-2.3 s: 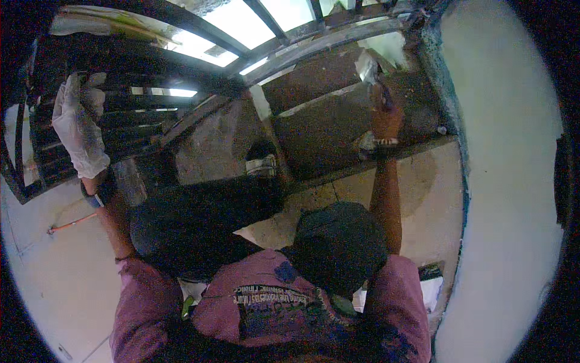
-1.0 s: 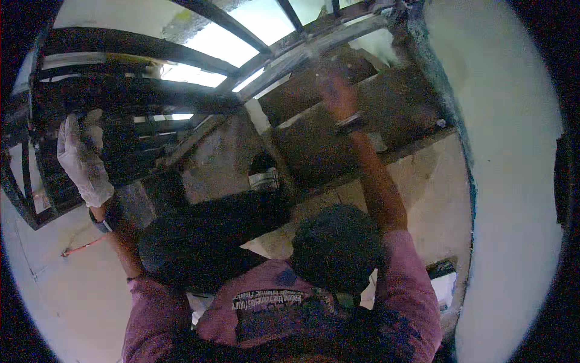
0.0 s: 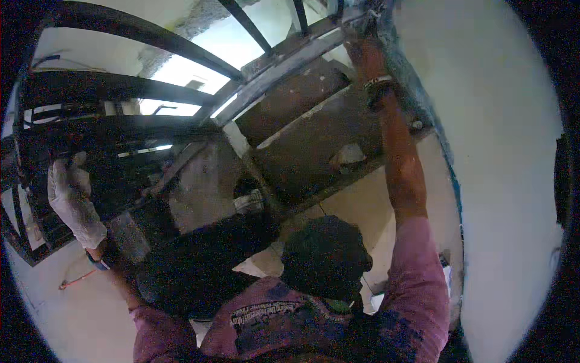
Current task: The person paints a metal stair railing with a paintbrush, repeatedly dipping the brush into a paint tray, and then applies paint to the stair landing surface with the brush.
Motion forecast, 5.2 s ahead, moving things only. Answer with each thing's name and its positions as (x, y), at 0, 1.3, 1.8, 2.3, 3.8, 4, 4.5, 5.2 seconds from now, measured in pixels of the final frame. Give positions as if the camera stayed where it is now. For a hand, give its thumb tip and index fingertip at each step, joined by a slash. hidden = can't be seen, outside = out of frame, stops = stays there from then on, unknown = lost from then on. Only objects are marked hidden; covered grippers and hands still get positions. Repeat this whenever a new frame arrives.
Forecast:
purple-handled paintbrush: (353, 38) (311, 47) (309, 42) (274, 71) (262, 82) (268, 90) (272, 91) (321, 65)
right hand: (342, 55)/(344, 45) (310, 48)/(311, 39) (315, 43)/(313, 36) (270, 83)/(269, 69) (271, 107)/(252, 89) (273, 109)/(264, 90) (272, 107)/(269, 87) (326, 73)/(326, 63)

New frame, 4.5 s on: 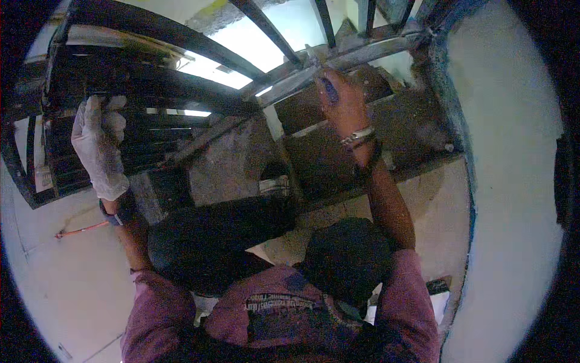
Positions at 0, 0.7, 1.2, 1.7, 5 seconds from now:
purple-handled paintbrush: (322, 74) (373, 60) (364, 65) (380, 52) (449, 255)
left hand: (96, 96)/(107, 97) (95, 98)/(107, 100) (92, 106)/(107, 107) (93, 107)/(109, 107) unknown
right hand: (319, 89)/(319, 71) (377, 68)/(377, 59) (363, 80)/(363, 66) (381, 67)/(378, 59) (450, 260)/(454, 261)

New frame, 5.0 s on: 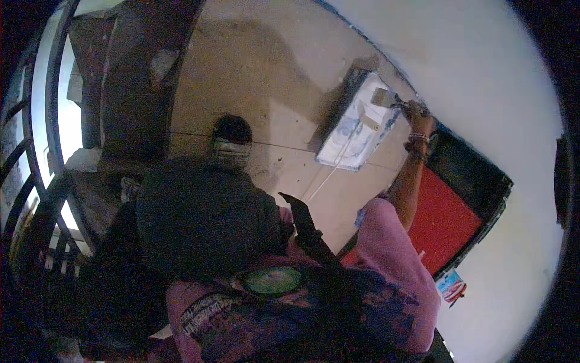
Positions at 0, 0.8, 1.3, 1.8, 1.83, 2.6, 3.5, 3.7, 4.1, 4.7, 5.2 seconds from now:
purple-handled paintbrush: (399, 103) (402, 111) (361, 39) hidden hidden hidden hidden hidden hidden hidden hidden
right hand: (405, 108)/(409, 105) (410, 112)/(409, 113) (360, 56)/(359, 43) unknown

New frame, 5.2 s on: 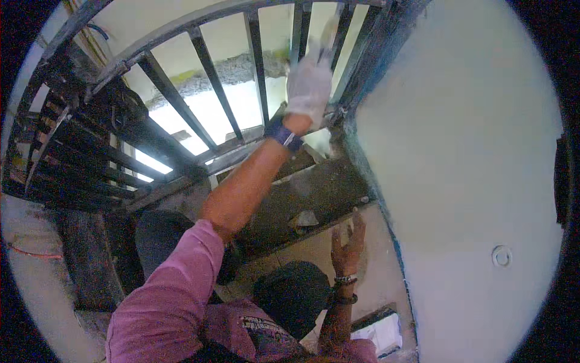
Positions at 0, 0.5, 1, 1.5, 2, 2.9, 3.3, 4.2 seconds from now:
purple-handled paintbrush: (324, 50) (325, 65) (315, 86) (330, 55) (317, 110) (307, 114) (323, 63) (311, 124)
left hand: (327, 59)/(321, 50) (333, 62)/(327, 53) (321, 109)/(317, 100) (338, 71)/(331, 56) (323, 116)/(318, 103) (311, 121)/(307, 121) (320, 83)/(320, 79) (314, 143)/(307, 122)
right hand: (335, 228)/(354, 211) (341, 241)/(352, 228) (338, 244)/(345, 232) (340, 243)/(347, 233) (335, 242)/(341, 231) (336, 259)/(343, 249) (331, 253)/(337, 243) (320, 213)/(328, 199)

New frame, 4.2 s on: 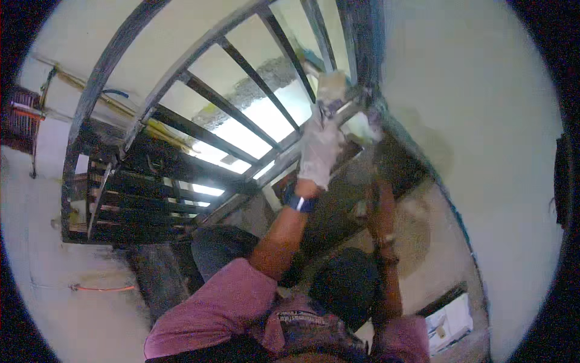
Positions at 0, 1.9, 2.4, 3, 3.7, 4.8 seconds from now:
purple-handled paintbrush: (328, 109) (368, 113) (366, 72) (359, 43) (357, 50) (458, 323)
left hand: (336, 126)/(325, 108) (285, 171)/(280, 170) (270, 179)/(267, 176) (268, 182)/(268, 181) (271, 184)/(268, 182) (334, 179)/(335, 177)
right hand: (368, 196)/(373, 180) (355, 105)/(354, 104) (353, 63)/(351, 60) (355, 39)/(353, 37) (349, 52)/(347, 44) (460, 318)/(461, 322)

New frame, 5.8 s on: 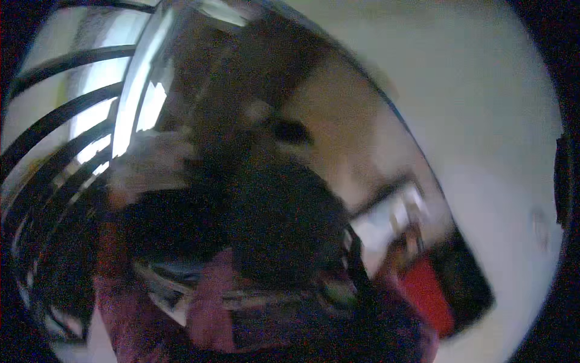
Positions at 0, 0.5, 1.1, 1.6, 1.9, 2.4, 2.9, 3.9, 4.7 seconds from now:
purple-handled paintbrush: (410, 234) (250, 34) hidden hidden hidden (89, 4) (166, 12) (176, 7) outside
left hand: (187, 168)/(191, 155) (173, 178)/(175, 158) (163, 197)/(163, 177) (162, 197)/(164, 174) (162, 199)/(161, 173) (159, 192)/(164, 174) (157, 201)/(163, 174) (173, 196)/(175, 176) (171, 192)/(176, 177)
right hand: (402, 208)/(408, 207) (257, 63)/(269, 33) unknown

